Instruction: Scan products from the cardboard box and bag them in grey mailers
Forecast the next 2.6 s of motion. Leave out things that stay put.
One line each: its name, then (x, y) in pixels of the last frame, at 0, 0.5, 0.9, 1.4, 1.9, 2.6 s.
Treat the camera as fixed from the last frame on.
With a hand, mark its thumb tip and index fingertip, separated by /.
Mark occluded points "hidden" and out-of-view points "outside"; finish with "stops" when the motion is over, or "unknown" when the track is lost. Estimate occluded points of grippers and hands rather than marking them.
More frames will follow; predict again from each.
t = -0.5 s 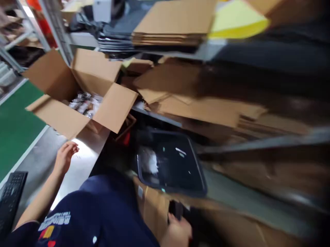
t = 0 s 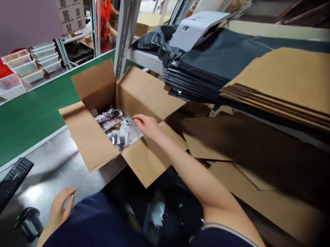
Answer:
small brown cardboard box: hidden hidden (108, 122) (30, 205) (9, 235) (18, 221)
left hand: (74, 196)/(76, 191) (60, 192)/(63, 182) (62, 167)/(57, 154) (35, 223)/(25, 194) outside/(14, 216) (12, 234)/(24, 203)
right hand: (137, 121)/(132, 120) (116, 123)/(118, 118) (110, 114)/(99, 122) (29, 209)/(42, 184) outside/(12, 219) (21, 230)/(21, 207)

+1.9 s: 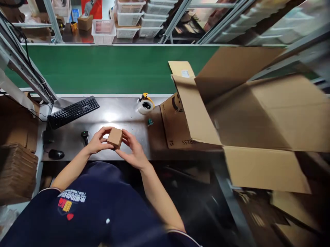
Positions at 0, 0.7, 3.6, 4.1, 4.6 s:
small brown cardboard box: (115, 138) (121, 134) (114, 128) (115, 131) (113, 132)
left hand: (115, 148)/(114, 129) (120, 139)/(119, 126) (105, 121)/(110, 126) unknown
right hand: (116, 149)/(120, 130) (126, 141)/(127, 127) (123, 139)/(116, 130) (115, 140)/(119, 125) (117, 136)/(118, 126)

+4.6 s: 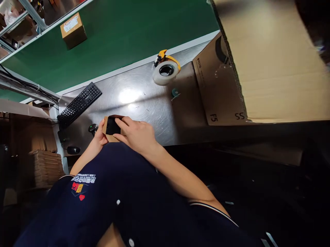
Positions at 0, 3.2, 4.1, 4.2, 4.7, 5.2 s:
small brown cardboard box: (112, 128) (121, 130) (119, 126) (119, 127) (115, 126) (115, 125)
black plastic part: (113, 126) (130, 127) (138, 112) stops
left hand: (106, 117)/(114, 121) (116, 122)/(119, 124) (110, 118)/(113, 122) (109, 119)/(111, 121) (112, 124)/(113, 123) (112, 123)/(113, 124)
right hand: (116, 133)/(116, 120) (129, 129)/(124, 124) (138, 110)/(142, 106) (139, 111)/(143, 106) (133, 113)/(132, 108) (118, 128)/(118, 126)

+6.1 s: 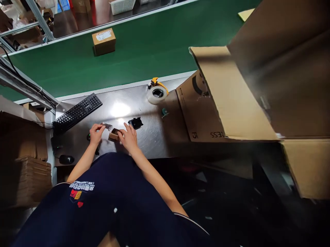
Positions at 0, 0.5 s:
left hand: (104, 126)/(104, 128) (107, 135)/(105, 136)
right hand: (119, 132)/(118, 132) (108, 134)/(115, 130)

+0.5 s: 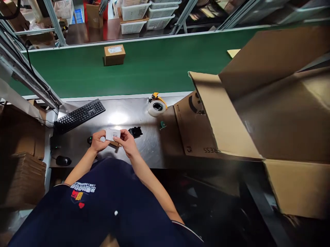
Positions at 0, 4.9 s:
white barcode label: (112, 135) (77, 152)
left hand: (110, 139)/(107, 140) (75, 156)/(75, 151)
right hand: (113, 137)/(118, 134) (85, 168)/(79, 160)

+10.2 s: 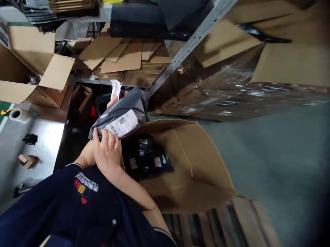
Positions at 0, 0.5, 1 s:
grey mailer with shipping label: (120, 118) (124, 122) (154, 162)
white barcode label: hidden (119, 89) (84, 117)
right hand: (99, 141)/(94, 129) (98, 150)/(93, 138) (147, 158)/(148, 157)

